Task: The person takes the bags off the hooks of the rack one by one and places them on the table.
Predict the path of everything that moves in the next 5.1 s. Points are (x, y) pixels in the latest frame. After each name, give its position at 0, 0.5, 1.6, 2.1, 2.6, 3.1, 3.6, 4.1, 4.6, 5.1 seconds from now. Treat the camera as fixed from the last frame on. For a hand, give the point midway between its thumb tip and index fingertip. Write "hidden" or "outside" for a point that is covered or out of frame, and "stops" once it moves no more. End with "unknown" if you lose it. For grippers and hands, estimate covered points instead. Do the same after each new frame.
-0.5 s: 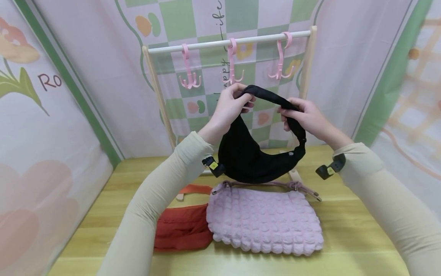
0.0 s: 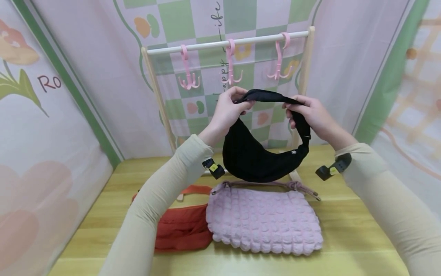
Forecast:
black crescent shoulder bag: (258, 163) (263, 164) (269, 167) (272, 165) (275, 165) (279, 167) (280, 165) (284, 164) (286, 164) (287, 163)
left hand: (262, 99) (261, 103) (260, 105) (260, 106) (257, 108) (259, 108) (257, 109) (258, 109) (257, 108) (254, 108)
right hand: (293, 106) (298, 105) (310, 103) (316, 104) (321, 104) (327, 105) (329, 107) (336, 108) (339, 109) (343, 110)

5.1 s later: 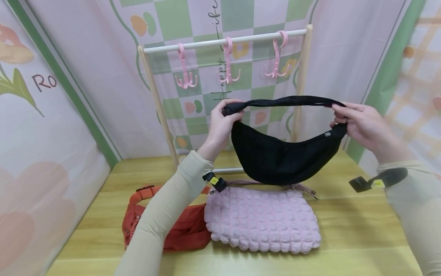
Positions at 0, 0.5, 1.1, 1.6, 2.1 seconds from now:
black crescent shoulder bag: (285, 162) (285, 161) (289, 160) (291, 163) (295, 163)
right hand: (341, 108) (344, 106) (352, 108) (356, 112) (360, 112)

